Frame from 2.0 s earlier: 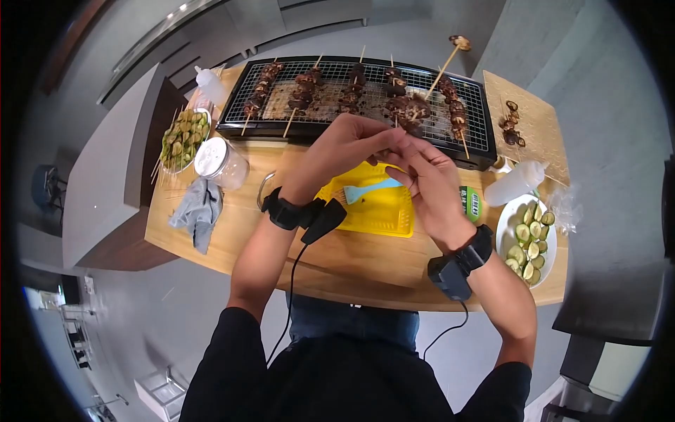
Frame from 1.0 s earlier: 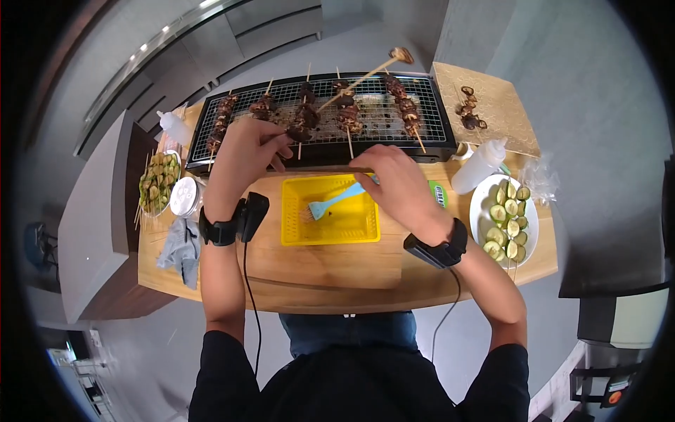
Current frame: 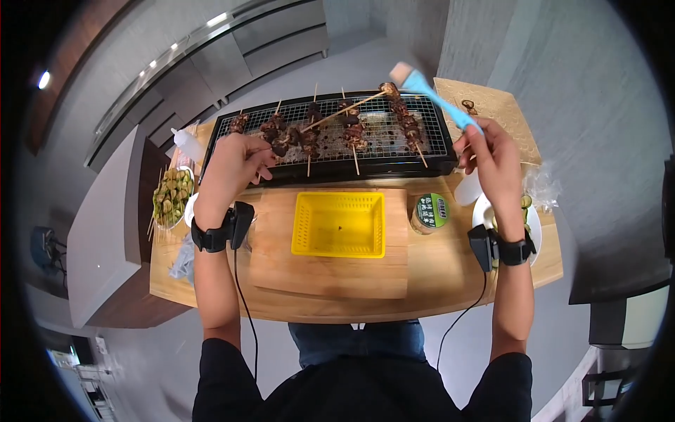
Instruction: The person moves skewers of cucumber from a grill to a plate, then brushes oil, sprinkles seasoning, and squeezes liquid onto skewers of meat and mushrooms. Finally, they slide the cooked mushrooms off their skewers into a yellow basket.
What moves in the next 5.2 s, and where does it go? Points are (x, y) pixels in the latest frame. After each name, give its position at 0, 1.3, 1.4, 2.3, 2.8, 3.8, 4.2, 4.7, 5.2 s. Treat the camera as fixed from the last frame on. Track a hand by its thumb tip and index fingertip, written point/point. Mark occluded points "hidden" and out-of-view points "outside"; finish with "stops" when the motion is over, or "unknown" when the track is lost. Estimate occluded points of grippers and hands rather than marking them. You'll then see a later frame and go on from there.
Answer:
mushroom skewer: (323, 120) (327, 117) (327, 116) (326, 122) (333, 142) (345, 136) stops
blue basting brush: (433, 97) (425, 102) (437, 97) (467, 92) (399, 75) (398, 87) (405, 87) stops
golden grilled mushroom cap: (389, 90) (390, 110) stops
left hand: (265, 154)/(269, 158) (268, 156)/(271, 161) (266, 157)/(269, 163) (272, 154)/(274, 158) (288, 175)/(287, 182) (300, 166)/(301, 172) (299, 168)/(299, 174) (305, 166)/(303, 174) (306, 156)/(303, 163)
right hand: (466, 130)/(455, 128) (456, 126)/(444, 117) (467, 125)/(455, 116) (505, 103)/(493, 98) (417, 59)/(412, 58) (418, 69)/(414, 72) (422, 71)/(419, 71) stops

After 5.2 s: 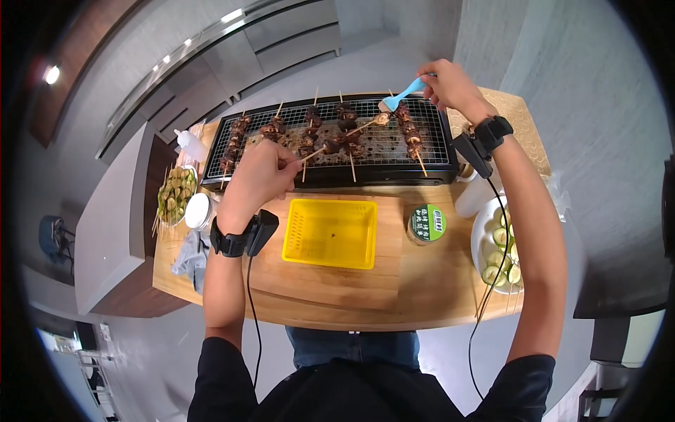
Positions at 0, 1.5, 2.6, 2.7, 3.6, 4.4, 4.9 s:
mushroom skewer: (337, 140) (335, 136) (339, 132) (339, 131) (339, 134) (337, 135) (334, 115)
blue basting brush: (404, 94) (418, 81) (400, 89) (399, 90) (401, 91) (409, 95) (416, 78)
golden grilled mushroom cap: (381, 119) (381, 113) (378, 113) (377, 113) (376, 116) (376, 119) (376, 90)
left hand: (296, 164)/(295, 171) (287, 168)/(290, 175) (300, 156)/(297, 165) (300, 154)/(298, 164) (298, 156)/(293, 167) (288, 168)/(292, 173) (280, 158)/(288, 164)
right hand: (424, 77)/(420, 77) (443, 68)/(439, 68) (417, 75)/(414, 74) (417, 74)/(413, 74) (422, 75)/(418, 77) (437, 79)/(431, 82) (444, 70)/(437, 68)

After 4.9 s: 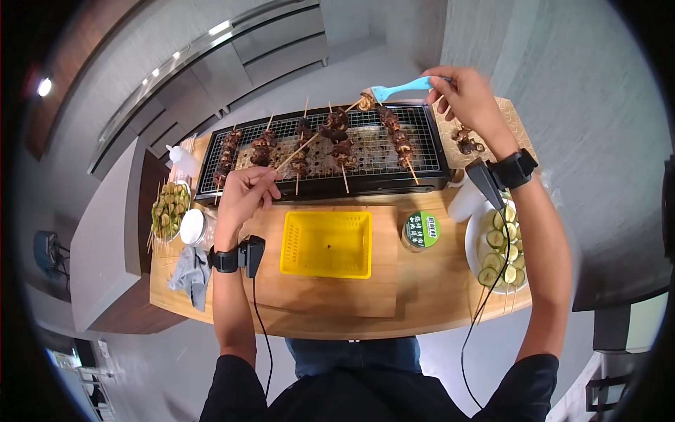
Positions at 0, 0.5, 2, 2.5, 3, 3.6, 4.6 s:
mushroom skewer: (325, 128) (325, 126) (325, 121) (335, 124) (395, 123) (411, 128) (362, 110)
blue basting brush: (405, 88) (404, 87) (399, 96) (429, 83) (513, 119) (508, 132) (499, 153)
golden grilled mushroom cap: (366, 101) (366, 100) (359, 104) (364, 108) (427, 111) (437, 120) (393, 93)
left hand: (273, 172)/(281, 178) (272, 170)/(278, 178) (268, 160)/(276, 177) (271, 164)/(278, 179) (341, 150)/(347, 165) (353, 158)/(356, 171) (304, 147)/(311, 162)
right hand: (432, 78)/(424, 77) (435, 82)/(426, 78) (427, 91)/(419, 85) (467, 79)/(458, 77) (537, 117)/(533, 119) (536, 129)/(529, 130) (521, 162)/(522, 164)

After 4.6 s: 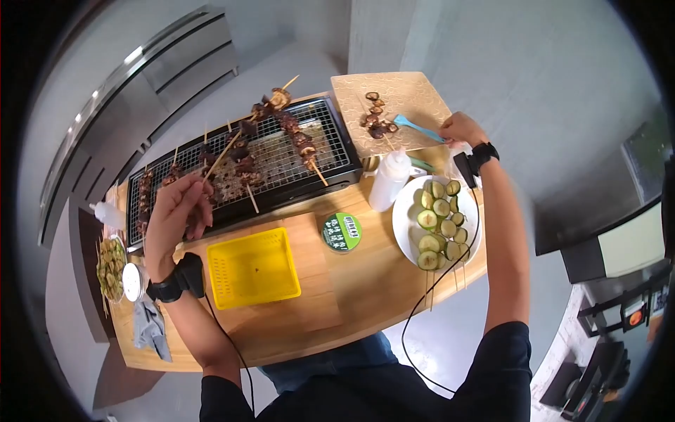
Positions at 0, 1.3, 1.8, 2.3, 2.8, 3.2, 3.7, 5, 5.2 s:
mushroom skewer: (247, 126) (250, 120) (261, 127) (275, 133) (276, 133) (258, 136) (244, 137) (253, 142) (251, 141)
green-handled knife: (418, 164) (439, 153) (443, 141) (438, 147) (420, 160) (419, 170) stops
mushroom skewer: (374, 126) (374, 126) (374, 126) (374, 126) (374, 126) (374, 126) (373, 125) (416, 92) (416, 91)
golden grilled mushroom cap: (278, 98) (284, 92) (300, 101) (309, 109) (308, 111) (290, 110) (274, 111) (282, 120) (280, 120)
left hand: (197, 182)/(208, 195) (195, 180)/(206, 194) (208, 184)/(218, 197) (216, 185)/(226, 198) (217, 186)/(227, 199) (203, 184)/(214, 199) (194, 184)/(204, 198) (202, 184)/(211, 197) (201, 184)/(210, 196)
right hand: (442, 133)/(444, 134) (469, 148)/(468, 146) (464, 119)/(457, 119) (458, 129)/(458, 127) (442, 161)/(444, 156) (431, 151)/(434, 149) (396, 148)/(398, 147) (447, 99)/(445, 102) (450, 91)/(448, 95)

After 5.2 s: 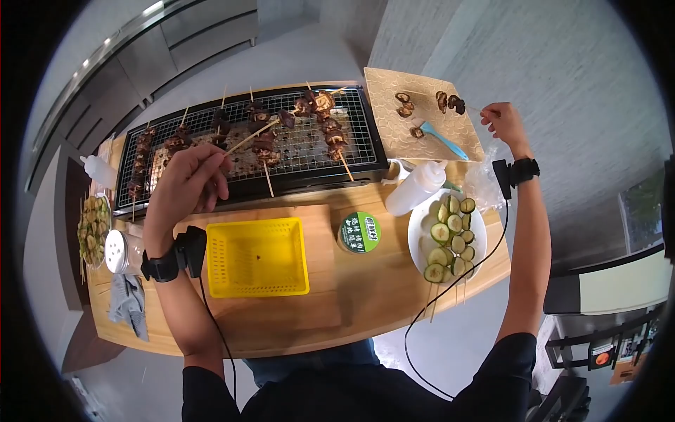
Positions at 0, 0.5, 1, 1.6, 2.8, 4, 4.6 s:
mushroom skewer: (449, 102) (453, 102) (452, 101) (436, 101) (465, 125) (457, 110) (444, 115)
dark grilled mushroom cap: (402, 97) (402, 97) (402, 97) (392, 89) (403, 111) (404, 112) (395, 116)
right hand: (485, 112)/(481, 115) (492, 105)/(490, 107) (492, 103)/(491, 105) (476, 106)/(474, 105) (507, 133)/(502, 135) (502, 98)/(503, 100) (489, 111)/(488, 115)

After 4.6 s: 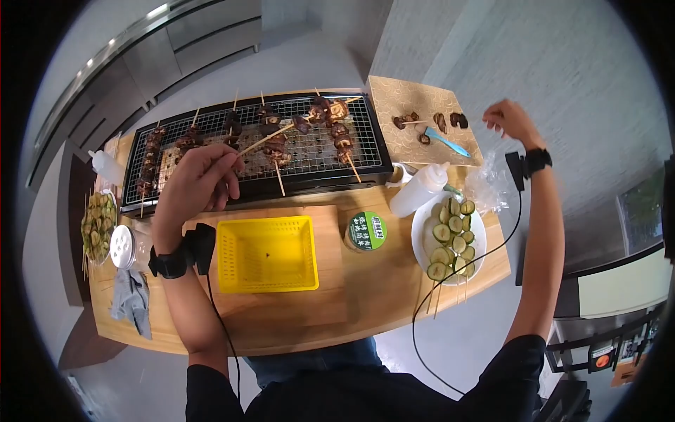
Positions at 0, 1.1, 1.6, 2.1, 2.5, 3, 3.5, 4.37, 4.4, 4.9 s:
mushroom skewer: (299, 122) (297, 120) (288, 116) (281, 111) (274, 115) (244, 97) (188, 135) (193, 273) (193, 274) (186, 277)
mushroom skewer: (445, 121) (413, 116) (408, 109) (406, 108) (404, 107) (421, 90) (403, 113) (318, 223) (318, 224) (263, 254)
golden grilled mushroom cap: (337, 109) (339, 104) (328, 97) (323, 93) (315, 95) (287, 73) (229, 102) (221, 277) (221, 279) hidden
dark grilled mushroom cap: (399, 122) (372, 90) (365, 82) (362, 78) (351, 82) (374, 52) (312, 72) (246, 233) (249, 237) (253, 277)
left hand: (230, 154)/(237, 171) (226, 155)/(232, 174) (220, 154)/(225, 174) (212, 149)/(220, 168) (207, 155)/(214, 169) (183, 149)/(195, 165) (136, 188)/(150, 198) (137, 277)/(145, 287) (138, 278)/(145, 287) (133, 243)/(141, 247)
right hand: (488, 117)/(487, 121) (459, 141)/(452, 143) (455, 135)/(448, 138) (453, 137)/(447, 144) (453, 130)/(447, 138) (462, 130)/(457, 139) (469, 145)/(461, 161) (397, 206)/(400, 219) (398, 207)/(400, 220) (300, 217)/(307, 205)

